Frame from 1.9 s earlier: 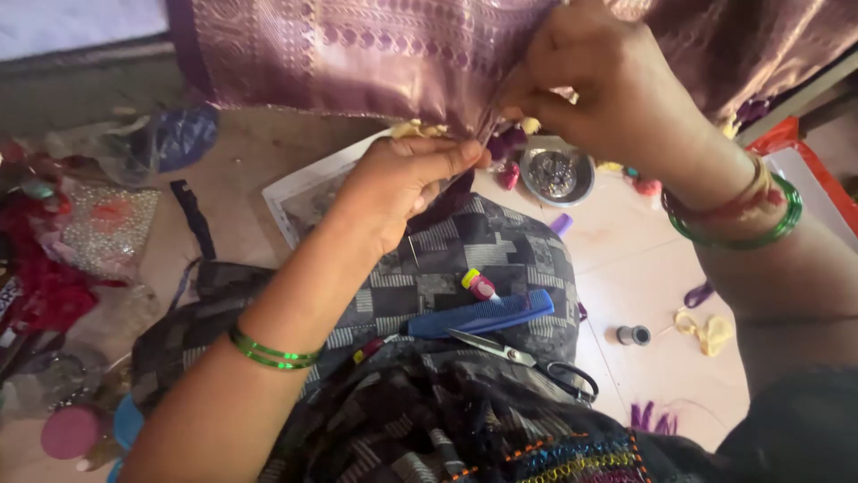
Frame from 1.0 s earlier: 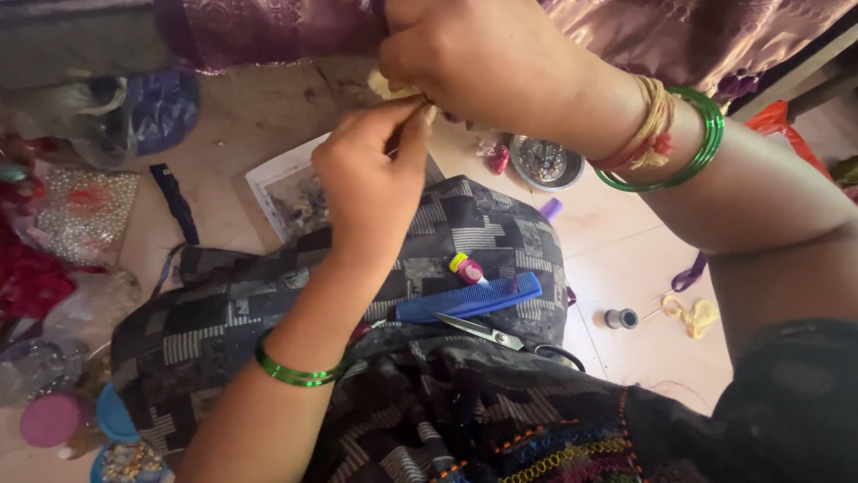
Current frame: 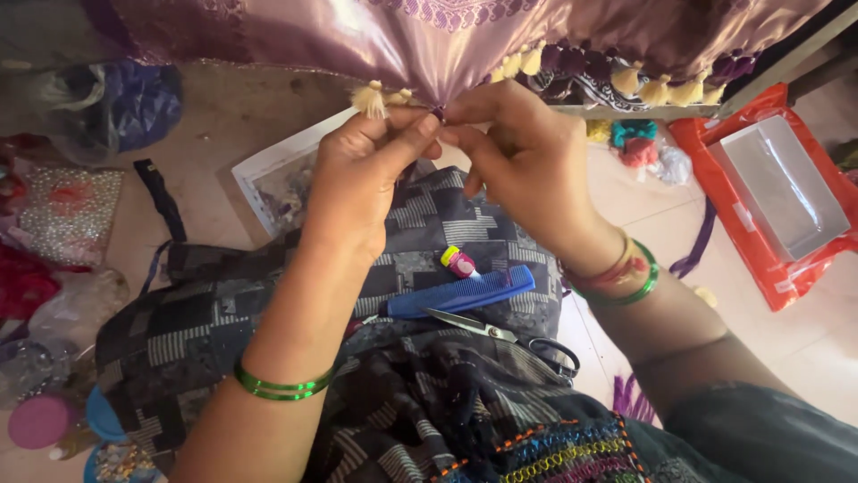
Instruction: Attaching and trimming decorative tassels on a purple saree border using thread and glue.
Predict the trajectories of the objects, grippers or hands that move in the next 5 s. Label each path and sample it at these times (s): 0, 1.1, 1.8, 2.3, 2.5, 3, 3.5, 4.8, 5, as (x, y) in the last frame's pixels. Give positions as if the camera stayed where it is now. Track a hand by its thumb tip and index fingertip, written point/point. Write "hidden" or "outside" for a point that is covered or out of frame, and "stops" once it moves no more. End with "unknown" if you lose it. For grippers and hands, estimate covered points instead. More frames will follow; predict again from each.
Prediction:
purple silk saree with tassels: (449, 38) (551, 26) (433, 40) (577, 24) (335, 30) (441, 36) (427, 39) (419, 45) (423, 47)
left hand: (426, 126)/(433, 120) (397, 117)/(395, 102) (415, 123)/(413, 115) (396, 105)/(392, 105) (400, 108)/(402, 98) (417, 124)/(409, 108) (386, 98)/(388, 105) (437, 131)/(427, 131) (439, 132)/(432, 120)
right hand: (452, 134)/(457, 113) (389, 78)/(392, 70) (464, 151)/(451, 147) (394, 74)/(391, 65) (402, 73)/(397, 65) (439, 111)/(440, 112) (442, 108)/(441, 112) (445, 138)/(449, 130) (469, 138)/(463, 128)

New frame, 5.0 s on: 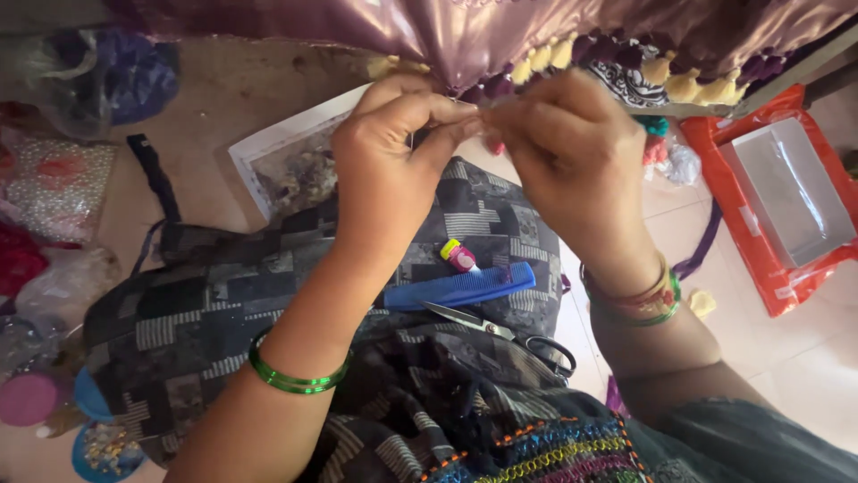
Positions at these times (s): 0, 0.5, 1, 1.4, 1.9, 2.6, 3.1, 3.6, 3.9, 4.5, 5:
purple silk saree with tassels: (463, 30) (461, 25) (473, 28) (479, 22) (477, 20) (482, 24) (480, 25) (484, 12) (484, 16) (495, 22) (507, 22)
bundle of purple silk thread: hidden (442, 157) hidden hidden hidden (459, 143) (456, 147) (453, 152) (458, 152) (470, 152) (481, 152)
thin silver tying thread: hidden hidden hidden hidden (482, 115) hidden hidden (454, 67) (480, 82) (530, 112) (523, 105)
left hand: (470, 121)/(465, 108) (455, 110)/(444, 113) (464, 118)/(459, 117) (468, 134)/(460, 131) (444, 113)/(480, 59) (435, 98)/(423, 104) (486, 108)/(490, 97) (463, 103)/(458, 103) (466, 103)/(453, 100) (493, 122)/(488, 117) (473, 92)/(455, 96)
right hand: (502, 129)/(498, 118) (476, 100)/(468, 75) (485, 117)/(480, 93) (505, 64)/(523, 60) (489, 121)/(490, 116) (521, 122)/(491, 113) (505, 132)/(506, 117) (486, 100)/(509, 52) (495, 108)/(480, 81) (562, 89)/(580, 62) (568, 106)/(584, 101)

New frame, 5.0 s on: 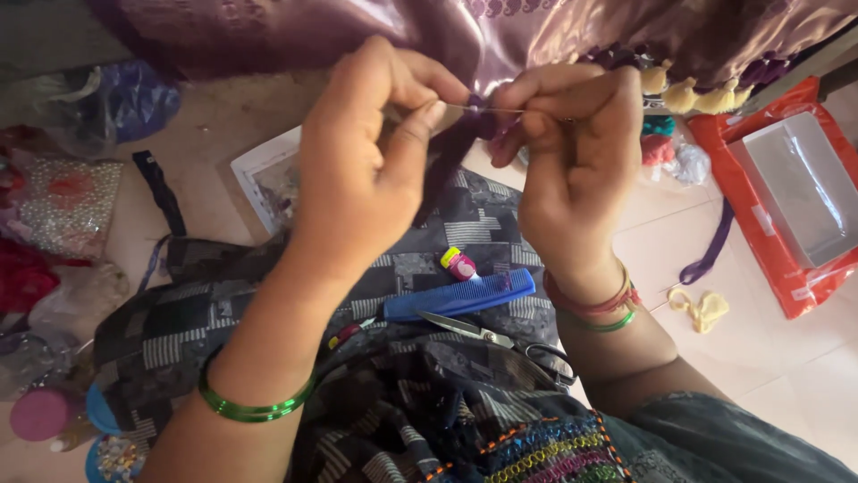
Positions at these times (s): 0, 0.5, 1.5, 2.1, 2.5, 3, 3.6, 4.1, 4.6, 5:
purple silk saree with tassels: (463, 30) (438, 45) outside outside outside outside outside outside stops
black-handled scissors: (503, 341) (503, 341) (525, 354) (561, 235) (555, 215) (635, 189) (574, 128) (561, 155) (527, 265) (503, 341)
bundle of purple silk thread: (446, 158) (408, 214) (427, 96) (422, 124) (418, 140) (415, 158) (438, 155) (445, 164) (389, 234) (341, 294)
thin silver tying thread: (485, 110) (441, 126) (438, 96) (425, 103) (425, 107) hidden hidden hidden hidden hidden
left hand: (435, 100)/(415, 106) (438, 162)/(430, 153) (433, 127)/(420, 118) (409, 126)/(398, 127) (405, 124)/(403, 130) (448, 105)/(443, 102) (446, 127)/(459, 128) (447, 135)/(453, 133) (137, 399)/(194, 376) (411, 206)/(362, 117)
right hand: (532, 108)/(546, 103) (460, 168)/(461, 167) (580, 408)/(557, 366) (614, 304)/(596, 289) (586, 280)/(585, 269) (643, 267)/(669, 218) (597, 219)/(614, 134) (594, 224)/(598, 189) (574, 370)/(546, 344) (531, 302)/(520, 277)

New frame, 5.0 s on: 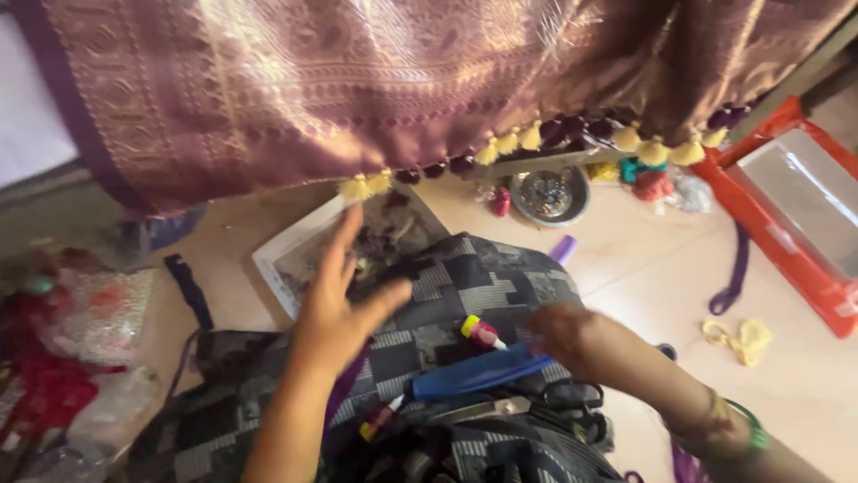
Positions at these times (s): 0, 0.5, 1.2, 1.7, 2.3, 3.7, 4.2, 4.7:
purple silk saree with tassels: (416, 81) (439, 102) (420, 101) (419, 112) (412, 114) (393, 143) (393, 144) (403, 148)
small glue bottle with yellow base: (481, 333) (481, 333) (481, 333) (481, 333) (481, 333) (470, 324) (512, 264) (479, 250)
left hand: (405, 286)/(355, 214) (399, 201)/(472, 171) (362, 210)/(433, 170) (436, 237)/(432, 215) (445, 251)/(444, 218) (364, 213)/(383, 211) (410, 228)/(408, 211) (420, 254)/(424, 241)
right hand: (540, 361)/(526, 337) (530, 235)/(537, 179) (639, 205)/(562, 198) (558, 222)/(475, 213) (466, 272)/(465, 214) (479, 331)/(474, 320) (524, 275)/(512, 232) (485, 265)/(521, 231)

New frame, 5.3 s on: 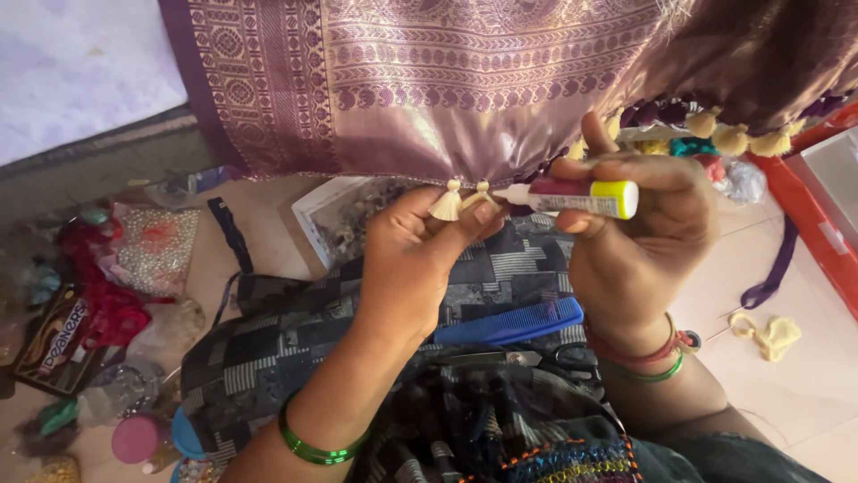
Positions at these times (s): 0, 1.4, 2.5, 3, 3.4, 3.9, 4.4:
purple silk saree with tassels: (483, 81) (482, 75) (565, 14) (581, 22) (569, 26) (548, 55) (557, 69)
small glue bottle with yellow base: (574, 197) (640, 222) (536, 312) stops
left hand: (484, 208)/(489, 197) (483, 211)/(489, 194) (335, 228)/(341, 220) (401, 231)/(409, 219) (451, 218)/(445, 199) (533, 186)/(563, 181) (523, 220)/(515, 204)
right hand: (566, 213)/(610, 183) (629, 233)/(646, 200) outside outside unknown

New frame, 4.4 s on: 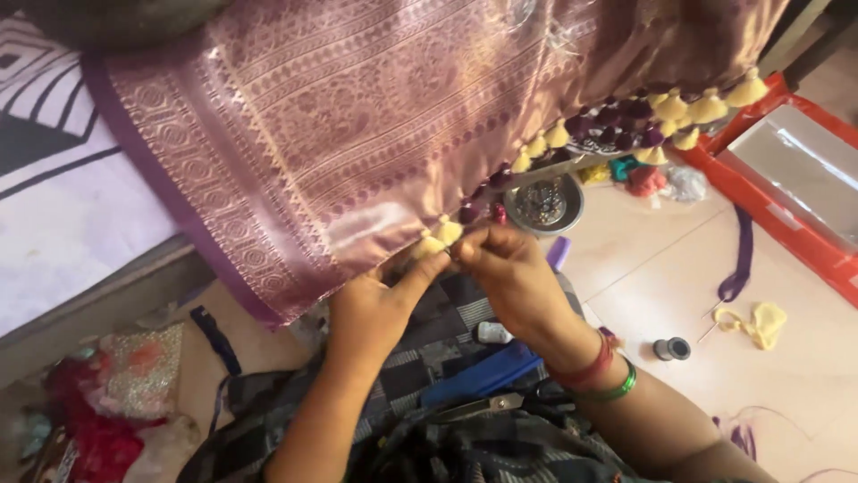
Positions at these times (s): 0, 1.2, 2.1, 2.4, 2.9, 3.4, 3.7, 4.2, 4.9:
purple silk saree with tassels: (422, 121) (410, 82) (452, 67) (485, 59) (484, 58) (474, 56) (477, 57) (477, 60) (470, 62)
black-handled scissors: (509, 401) (575, 394) (623, 278) (662, 217) (666, 167) (645, 168) (675, 163) (677, 168) (634, 174)
left hand: (432, 255)/(428, 240) (388, 264)/(369, 255) (487, 198)/(511, 147) (513, 184)/(522, 139) (515, 163)/(530, 140) (512, 164)/(525, 145) (512, 161)/(526, 142) (522, 168)/(532, 149) (498, 159)/(512, 146)
right hand: (470, 247)/(459, 246) (628, 419)/(594, 392) (632, 351)/(636, 328) (670, 307)/(694, 245) (683, 269)/(717, 190) (660, 264)/(679, 193) (683, 261)/(711, 198) (687, 263)/(716, 207) (661, 268)/(687, 213)

